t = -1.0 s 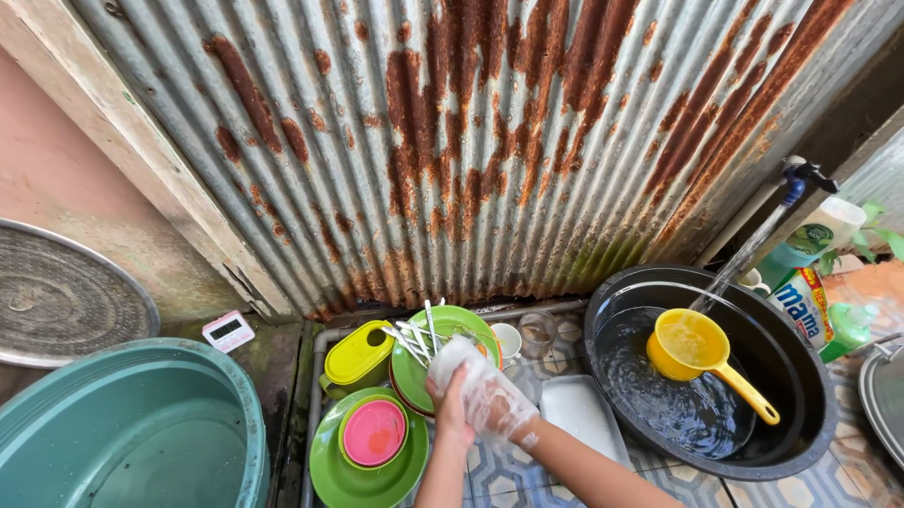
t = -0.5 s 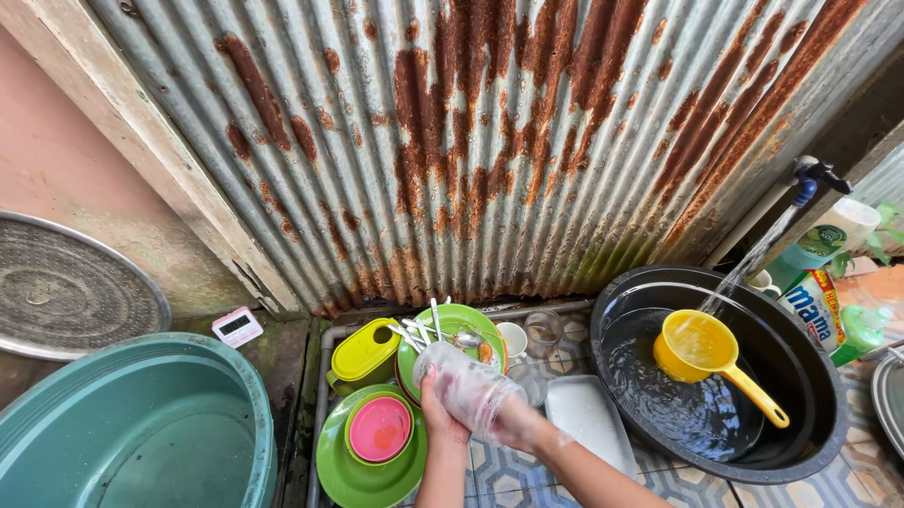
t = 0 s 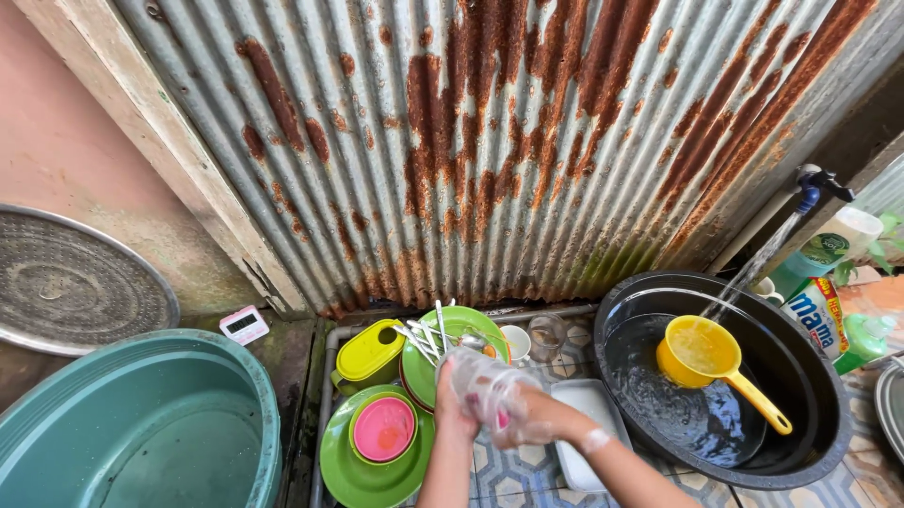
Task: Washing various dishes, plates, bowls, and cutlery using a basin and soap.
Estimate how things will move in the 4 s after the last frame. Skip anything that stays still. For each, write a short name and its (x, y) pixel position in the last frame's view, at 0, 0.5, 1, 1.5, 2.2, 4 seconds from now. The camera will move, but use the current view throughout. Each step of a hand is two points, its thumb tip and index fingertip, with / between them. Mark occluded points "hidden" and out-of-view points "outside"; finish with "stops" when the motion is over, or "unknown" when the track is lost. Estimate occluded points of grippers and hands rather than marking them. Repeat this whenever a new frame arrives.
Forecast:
clear plastic jar: (487, 394) (521, 394) (510, 394) (476, 386) (535, 426) (503, 407)
soapy pink sponge: (504, 416) (513, 301) (499, 332) (467, 362) (492, 352) (472, 350)
left hand: (446, 356)/(471, 351) (494, 368)/(541, 373) (482, 369)/(521, 369) (443, 362)/(479, 345) (533, 402)/(509, 373) (463, 378)/(504, 365)
right hand: (496, 432)/(479, 401) (497, 325)/(497, 305) (480, 344)/(485, 333) (470, 387)/(454, 364) (484, 365)/(494, 354) (466, 389)/(457, 356)

